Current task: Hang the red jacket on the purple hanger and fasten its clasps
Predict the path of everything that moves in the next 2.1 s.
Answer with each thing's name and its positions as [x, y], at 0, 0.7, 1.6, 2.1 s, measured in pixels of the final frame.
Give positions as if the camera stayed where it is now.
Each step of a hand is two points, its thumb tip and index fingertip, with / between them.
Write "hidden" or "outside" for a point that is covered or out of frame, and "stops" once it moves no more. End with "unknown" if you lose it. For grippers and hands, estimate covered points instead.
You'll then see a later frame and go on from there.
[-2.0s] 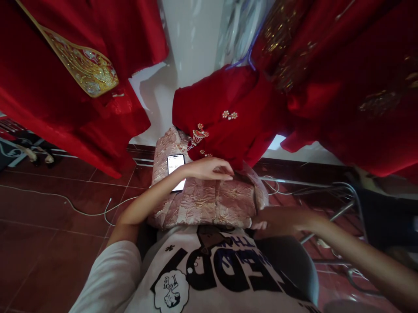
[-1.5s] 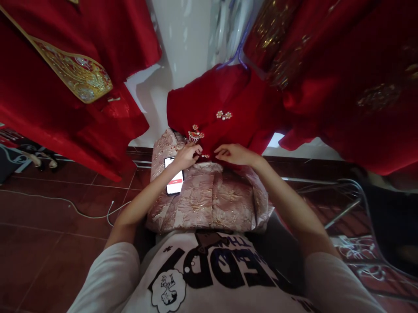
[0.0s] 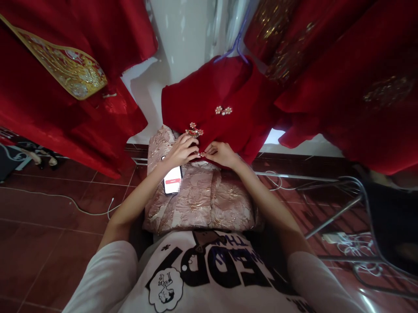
left hand: [198, 155]/[197, 154] [199, 154]/[195, 157] [208, 135]/[207, 136] [227, 112]/[229, 106]
right hand: [203, 156]/[205, 154] [203, 157]/[205, 154] [214, 165]/[215, 161] [224, 166]/[223, 163]

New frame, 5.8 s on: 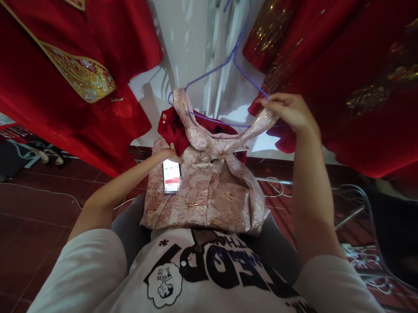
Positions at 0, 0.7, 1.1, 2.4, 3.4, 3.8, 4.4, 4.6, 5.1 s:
red jacket with jeweled clasps: [178, 132] [177, 132] [177, 131] [176, 128] [174, 123] stops
left hand: [184, 165]/[174, 143] [185, 162]/[174, 140] [187, 166]/[172, 143] [184, 143]/[173, 144] [172, 102]/[171, 106] [180, 120]/[179, 122] [204, 132]/[204, 134] [204, 133]/[202, 135] [205, 137]/[203, 139]

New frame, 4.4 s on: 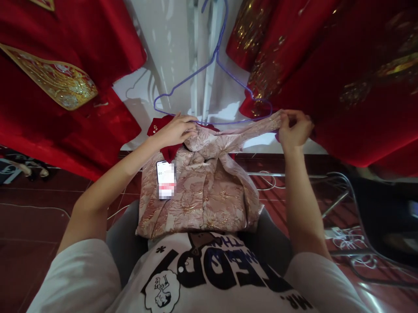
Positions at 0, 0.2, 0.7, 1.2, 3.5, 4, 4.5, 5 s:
red jacket with jeweled clasps: [163, 129] [163, 129] [163, 129] [163, 129] [162, 138] [162, 124] [167, 116] [165, 121]
left hand: [194, 134]/[194, 136] [193, 134]/[192, 137] [194, 138]/[193, 140] [193, 138]/[192, 141] [156, 111]/[154, 114] [150, 77]/[151, 89] [159, 64]/[154, 76] [179, 84]/[167, 91]
right hand: [282, 119]/[280, 114] [283, 119]/[280, 115] [281, 110]/[275, 106] [282, 110]/[279, 107] [253, 94]/[254, 100] [252, 98]/[257, 104] unknown

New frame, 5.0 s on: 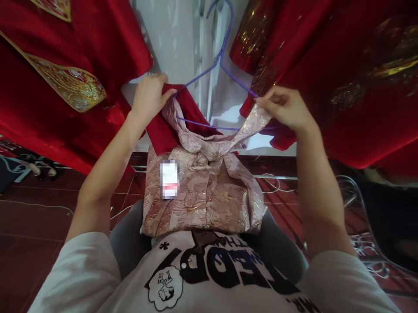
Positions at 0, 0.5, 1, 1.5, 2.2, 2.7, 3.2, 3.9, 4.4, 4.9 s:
red jacket with jeweled clasps: [171, 122] [186, 120] [189, 116] [210, 113] [216, 113] stops
pink brocade dress: [204, 186] [203, 186] [203, 196] stops
purple hanger: [219, 75] [218, 77] [219, 76] [219, 72] [220, 70] [221, 64] stops
left hand: [185, 87]/[173, 93] [204, 70]/[196, 86] [204, 88]/[177, 96] [196, 91]/[180, 101] [199, 97]/[188, 109] [207, 99]/[201, 110] [208, 108]/[209, 115] [213, 127]/[212, 126] [213, 126]/[214, 126] [216, 124]/[217, 126]
right hand: [254, 103]/[264, 107] [247, 104]/[262, 111] [211, 127]/[218, 128] [263, 113]/[270, 107] [237, 100]/[242, 105] [218, 111]/[224, 114] [225, 112]/[215, 117] [216, 121]/[215, 116] [216, 122]/[216, 112] [213, 127]/[214, 110]

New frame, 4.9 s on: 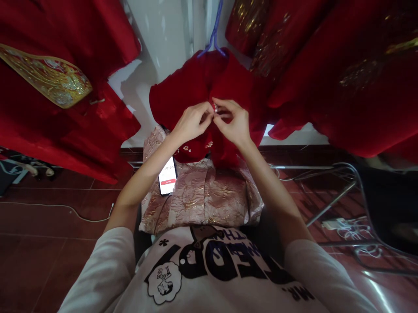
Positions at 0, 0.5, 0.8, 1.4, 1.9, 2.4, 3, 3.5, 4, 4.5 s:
left hand: [211, 116]/[213, 118] [184, 119]/[192, 119] [179, 132]/[183, 128] [182, 130]/[186, 128] [184, 130]/[185, 126] [186, 142]/[187, 137] [187, 153]/[189, 153] stops
right hand: [208, 118]/[208, 100] [240, 128]/[240, 113] [229, 140]/[229, 129] [190, 129]/[186, 125] [190, 128]/[188, 121] [200, 135]/[196, 134] [203, 159]/[206, 155] [191, 153]/[194, 149] [193, 152]/[192, 150] [203, 146]/[203, 144]

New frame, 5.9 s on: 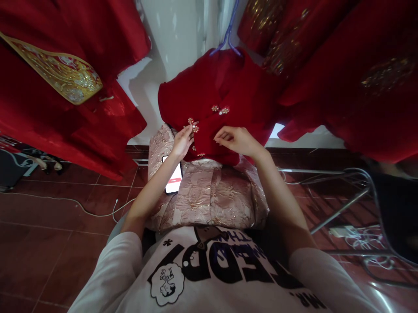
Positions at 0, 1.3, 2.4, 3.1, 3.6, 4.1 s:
red jacket with jeweled clasps: [218, 106] [223, 106] [219, 101] [219, 96] [171, 137] [171, 137]
pink brocade dress: [206, 192] [206, 192] [206, 192] [208, 179] stops
purple hanger: [227, 42] [227, 42] [227, 42] [226, 57] stops
left hand: [192, 125]/[196, 124] [225, 113]/[232, 103] unknown
right hand: [217, 141]/[215, 141] [220, 141]/[218, 141] [209, 86]/[222, 79] [247, 100]/[262, 100] [270, 90]/[266, 85] [272, 122]/[271, 117]

